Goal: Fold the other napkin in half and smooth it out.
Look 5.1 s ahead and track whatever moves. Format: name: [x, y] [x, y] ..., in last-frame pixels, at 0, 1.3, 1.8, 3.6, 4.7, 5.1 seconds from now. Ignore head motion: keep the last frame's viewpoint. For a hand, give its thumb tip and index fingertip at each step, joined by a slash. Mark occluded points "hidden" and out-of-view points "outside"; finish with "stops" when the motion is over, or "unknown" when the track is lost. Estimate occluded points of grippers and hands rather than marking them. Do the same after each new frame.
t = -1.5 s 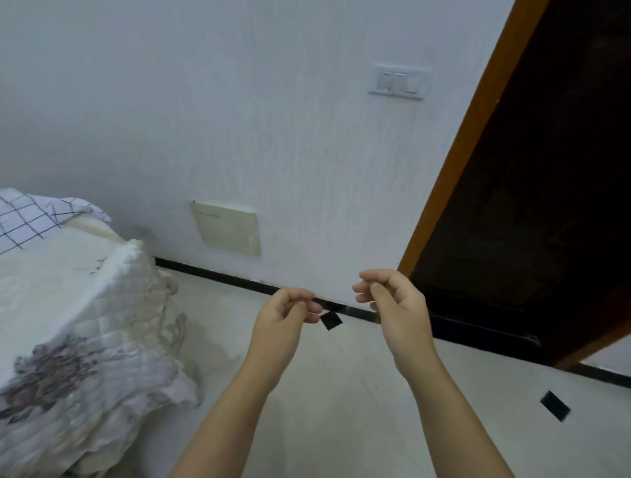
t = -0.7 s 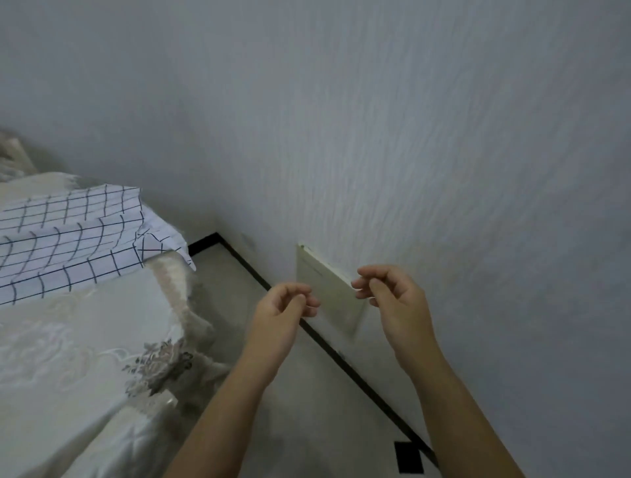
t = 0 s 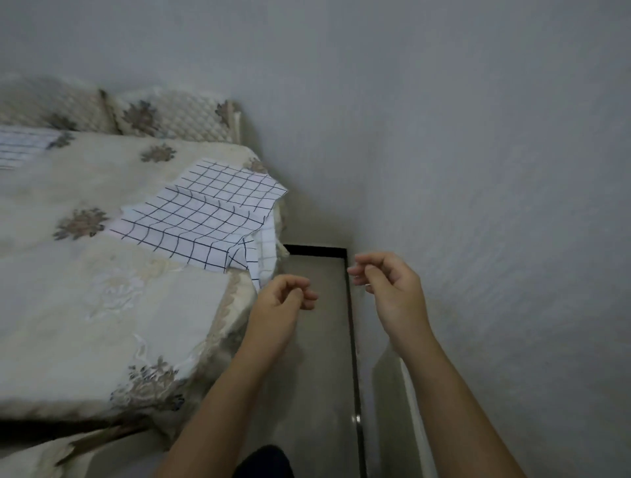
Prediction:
white grid-pattern napkin: [200, 212] [200, 212] [221, 199] [219, 116] [200, 159] [191, 148]
left hand: [300, 290]/[315, 286] [215, 187]/[217, 183] [232, 201]/[226, 212] [194, 93]/[204, 89] [185, 172]/[182, 177] [181, 161]/[163, 148]
right hand: [367, 264]/[356, 259] [231, 164]/[224, 166] [238, 170]/[231, 172] [208, 126]/[207, 130] [205, 148]/[203, 150] [193, 141]/[189, 144]

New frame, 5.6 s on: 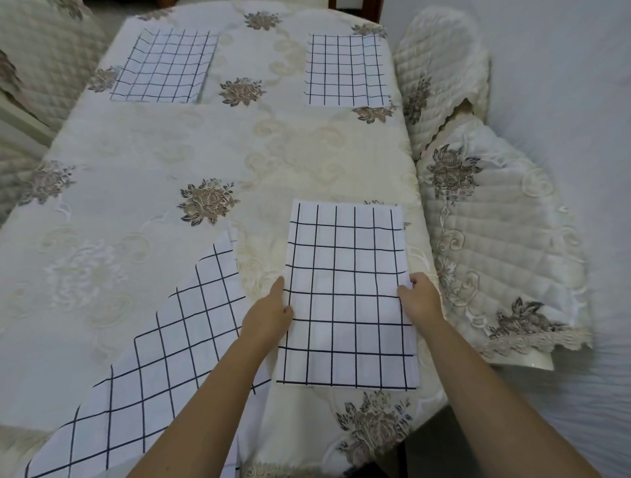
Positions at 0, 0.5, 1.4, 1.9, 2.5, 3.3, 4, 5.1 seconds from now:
left hand: [286, 304]/[278, 274] [289, 303]/[281, 273] [304, 322]/[289, 291] [302, 318]/[290, 286] stops
right hand: [404, 285]/[405, 277] [403, 286]/[408, 278] [293, 292]/[290, 267] [290, 267]/[292, 247] [289, 224]/[297, 208] [371, 228]/[387, 209] [280, 271]/[285, 249] [316, 227]/[328, 212]

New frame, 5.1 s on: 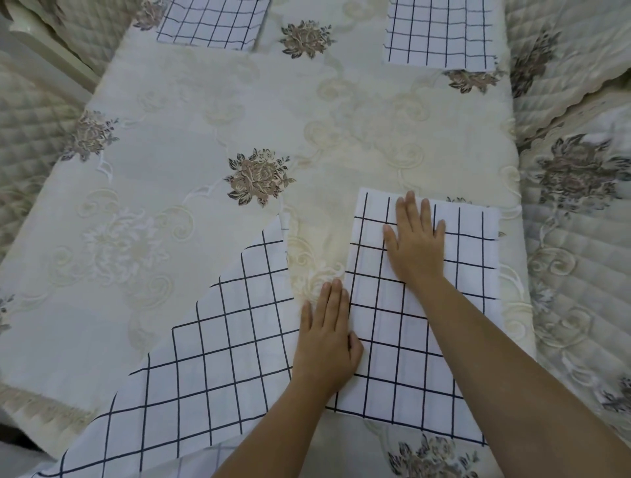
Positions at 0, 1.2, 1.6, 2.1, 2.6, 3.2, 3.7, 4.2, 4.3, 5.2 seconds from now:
white grid-pattern napkin: [202, 373] [202, 373] [202, 373] [202, 373] [210, 367] [224, 359] [204, 370] [173, 357] [170, 356] [177, 369]
left hand: [351, 334]/[341, 291] [359, 363]/[350, 324] [345, 375]/[337, 335] [314, 390]/[309, 352] [234, 420]/[210, 367] [160, 440]/[169, 378] [65, 359]/[100, 333] [33, 335]/[44, 324] [37, 343]/[46, 331] [37, 364]/[18, 366]
right hand: [384, 225]/[398, 205] [385, 357]/[397, 323] [434, 373]/[444, 341] [408, 382]/[413, 347] [267, 443]/[274, 403] [199, 437]/[212, 377] [186, 413]/[197, 337] [184, 363]/[194, 295] [176, 353]/[188, 287] [167, 380]/[130, 322]

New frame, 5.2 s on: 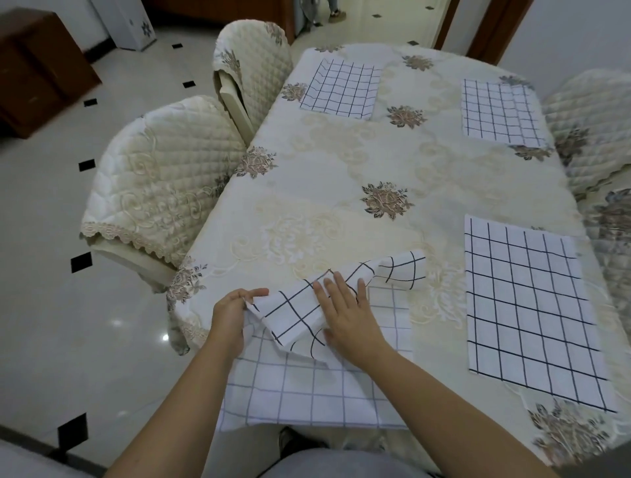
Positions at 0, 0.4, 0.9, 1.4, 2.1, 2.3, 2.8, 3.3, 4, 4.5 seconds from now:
white grid-pattern napkin: [317, 345] [315, 355] [315, 357] [318, 364] [324, 342] [321, 328] [306, 289] [330, 249] [335, 234] [313, 232]
left hand: [249, 309]/[253, 302] [234, 286]/[228, 295] [219, 286]/[234, 304] [238, 319]/[245, 316] [252, 280]/[248, 286] [249, 266]/[234, 278] [233, 233]/[227, 245] [254, 200]/[256, 187] [300, 219]/[293, 226] [273, 228]/[256, 236]
right hand: [336, 339]/[322, 284] [318, 294]/[317, 291] [311, 301]/[311, 293] [397, 334]/[410, 321] [401, 304]/[413, 307] [407, 281]/[411, 285] [385, 289]/[388, 290] [381, 285]/[379, 286] [296, 274]/[295, 273] [283, 278]/[282, 278]

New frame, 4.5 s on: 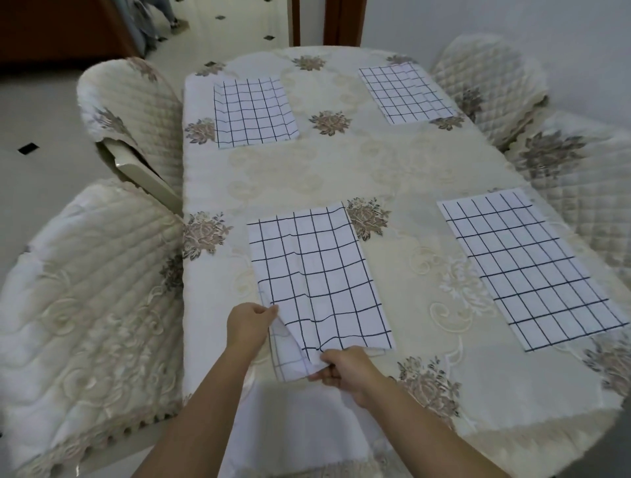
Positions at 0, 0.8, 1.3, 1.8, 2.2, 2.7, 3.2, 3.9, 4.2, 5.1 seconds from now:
white grid-pattern napkin: [315, 286] [306, 289] [307, 291] stops
left hand: [274, 305]/[264, 327] [278, 315]/[276, 319] [271, 314]/[265, 321] [270, 333]/[259, 332] [264, 324]/[246, 317] [314, 306]/[309, 284] [327, 275]/[310, 252] [325, 264]/[310, 250] [322, 260]/[309, 246] [286, 238]/[274, 221]
right hand: [320, 359]/[322, 362] [350, 312]/[344, 312] [354, 316]/[350, 308] [359, 312]/[359, 283] [357, 310]/[360, 281] [341, 324]/[343, 304] [333, 268]/[337, 253] [324, 227]/[331, 204] [307, 233]/[306, 225] [303, 232]/[300, 214]

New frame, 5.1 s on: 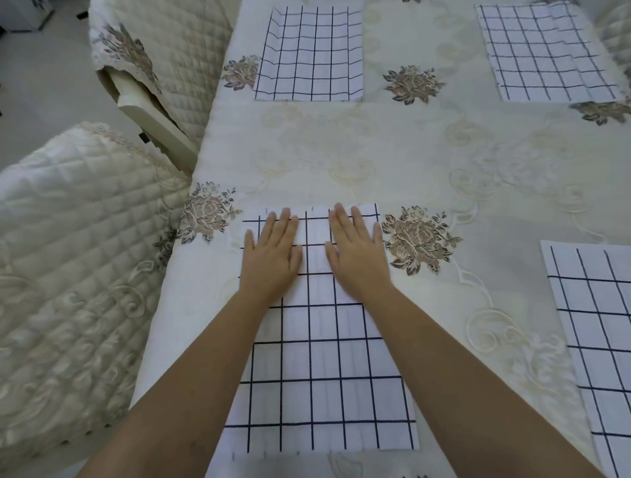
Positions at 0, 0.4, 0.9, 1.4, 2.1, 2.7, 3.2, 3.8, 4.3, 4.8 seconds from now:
white grid-pattern napkin: [315, 320] [315, 320] [315, 320] [315, 320] [315, 320] [315, 320] [313, 320] [300, 321] stops
left hand: [300, 246]/[295, 215] [240, 257]/[232, 235] [321, 299]/[317, 260] [305, 312]/[300, 284] [284, 353]/[279, 322] [262, 385]/[265, 337] [237, 360]/[230, 319] [215, 358]/[207, 318] [221, 363]/[217, 321] [218, 368]/[216, 328]
right hand: [327, 241]/[332, 213] [388, 239]/[394, 216] [334, 293]/[342, 267] [333, 311]/[344, 285] [376, 351]/[396, 319] [398, 384]/[411, 352] [394, 387]/[389, 394] [353, 396]/[366, 404] [366, 368]/[368, 348] [365, 368]/[366, 346]

